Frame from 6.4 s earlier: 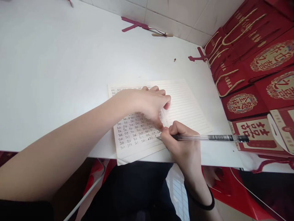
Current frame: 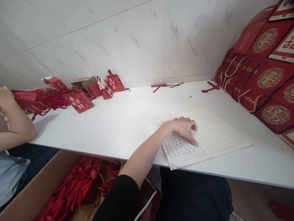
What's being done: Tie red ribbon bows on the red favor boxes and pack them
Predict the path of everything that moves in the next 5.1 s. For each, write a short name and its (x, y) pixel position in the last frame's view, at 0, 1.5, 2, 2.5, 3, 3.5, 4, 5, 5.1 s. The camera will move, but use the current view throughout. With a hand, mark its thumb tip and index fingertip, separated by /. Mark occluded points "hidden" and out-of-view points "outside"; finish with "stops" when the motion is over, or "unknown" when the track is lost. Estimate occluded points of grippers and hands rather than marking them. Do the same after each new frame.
clear pen with black grip: hidden hidden hidden hidden (222, 101) (205, 97) (218, 112) (212, 111) (213, 111)
red favor box with gold characters and ribbon: (79, 101) (77, 100) (83, 98) (135, 94) (210, 93) (217, 92) (260, 92) (240, 103) (240, 103)
left hand: (196, 144)/(195, 132) (83, 105)/(71, 109) (85, 107)/(85, 109) (126, 107)/(123, 111) (176, 116)/(173, 118) (183, 92)/(179, 91) (191, 104)/(192, 106) (188, 104)/(199, 95) (188, 104)/(199, 95)

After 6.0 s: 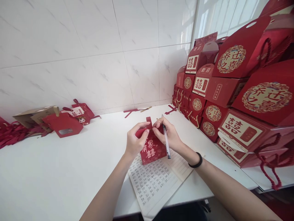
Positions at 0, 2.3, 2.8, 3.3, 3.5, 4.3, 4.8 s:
clear pen with black grip: (166, 138) hidden (172, 130) (202, 169) (194, 173) (199, 168) (191, 162)
red favor box with gold characters and ribbon: (152, 146) outside hidden hidden hidden hidden hidden

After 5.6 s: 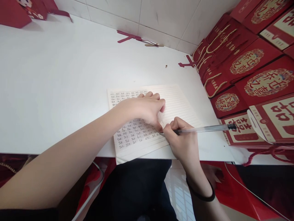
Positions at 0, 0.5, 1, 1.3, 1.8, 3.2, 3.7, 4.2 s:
clear pen with black grip: (198, 130) (208, 141) (214, 155) (211, 155) (215, 160) (223, 169) (223, 166) (229, 175)
right hand: (168, 126)/(180, 136) (209, 123)/(191, 132) (198, 158)/(197, 140) (192, 158)/(192, 141) (188, 162)/(198, 146) (192, 168)/(206, 153) (193, 153)/(202, 145) (189, 147)/(201, 143)

